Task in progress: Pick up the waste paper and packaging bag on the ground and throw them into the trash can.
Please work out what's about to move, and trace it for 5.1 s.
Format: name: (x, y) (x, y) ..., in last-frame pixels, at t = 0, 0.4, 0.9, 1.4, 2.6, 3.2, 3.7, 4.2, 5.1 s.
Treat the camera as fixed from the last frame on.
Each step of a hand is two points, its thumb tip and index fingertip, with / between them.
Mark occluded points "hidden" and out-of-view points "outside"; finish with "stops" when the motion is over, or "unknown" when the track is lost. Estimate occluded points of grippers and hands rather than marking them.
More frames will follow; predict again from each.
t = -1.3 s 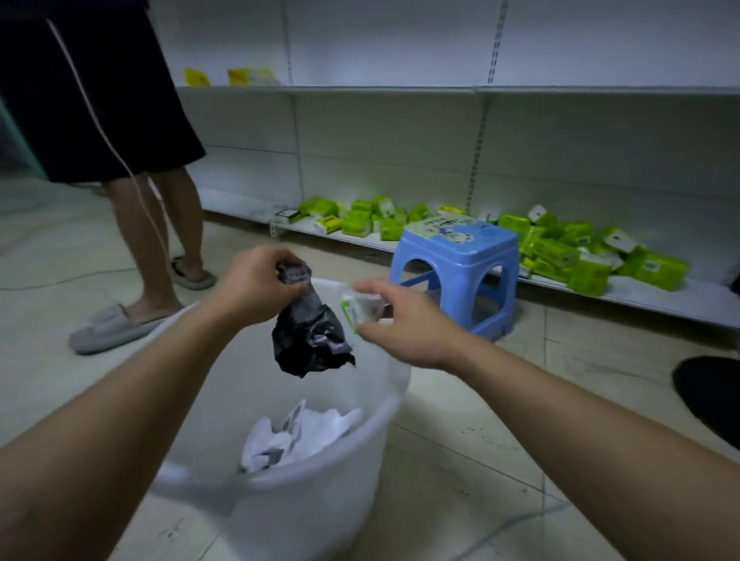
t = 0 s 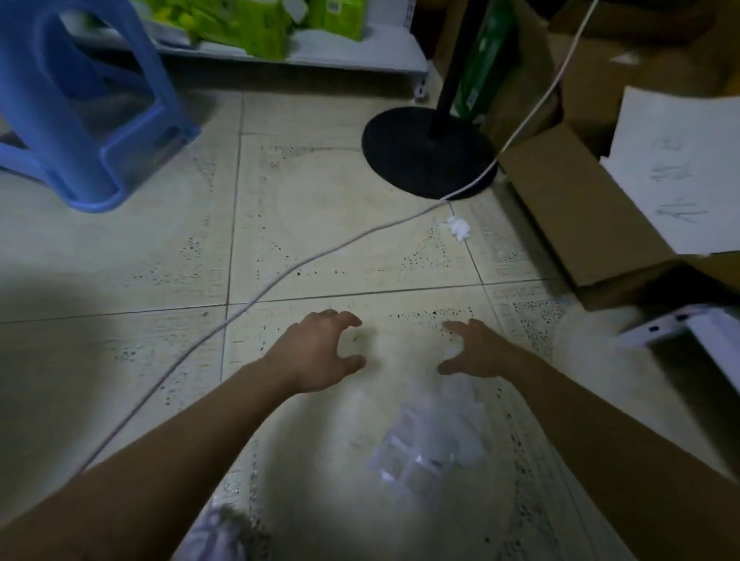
white tissue wad: hidden (435, 350) (369, 278) hidden outside hidden hidden hidden hidden
white tissue wad: (459, 228) (459, 228) (459, 228) (450, 230) outside hidden hidden hidden hidden
crumpled printed paper ball: (214, 537) (214, 537) (214, 537) (214, 537) (214, 537) (214, 537) (214, 537) (222, 548) (341, 459)
translucent white plastic packaging: (430, 442) (430, 442) (430, 442) (430, 442) (430, 442) (430, 442) (430, 442) (430, 442) (426, 467)
left hand: (367, 358)/(359, 318) (411, 368)/(406, 314) (371, 278)/(375, 285) (337, 265)/(338, 283) outside unknown
right hand: (435, 371)/(447, 321) (431, 344)/(433, 329) (421, 265)/(421, 264) (444, 248)/(445, 233) outside unknown

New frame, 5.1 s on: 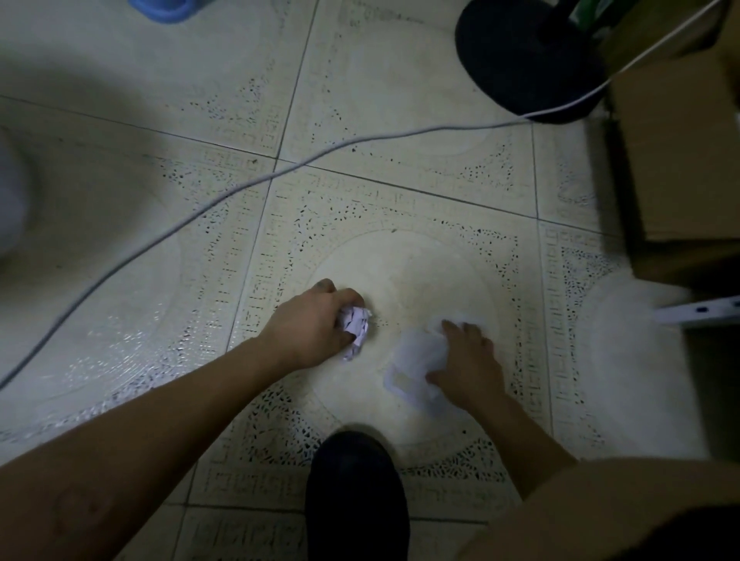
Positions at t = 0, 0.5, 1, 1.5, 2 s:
crumpled printed paper ball: (354, 327) (290, 244) hidden hidden hidden
translucent white plastic packaging: (423, 365) (390, 269) outside outside outside
left hand: (354, 332)/(365, 303) (317, 255)/(311, 223) outside unknown
right hand: (423, 372)/(446, 320) (389, 259)/(401, 278) outside unknown

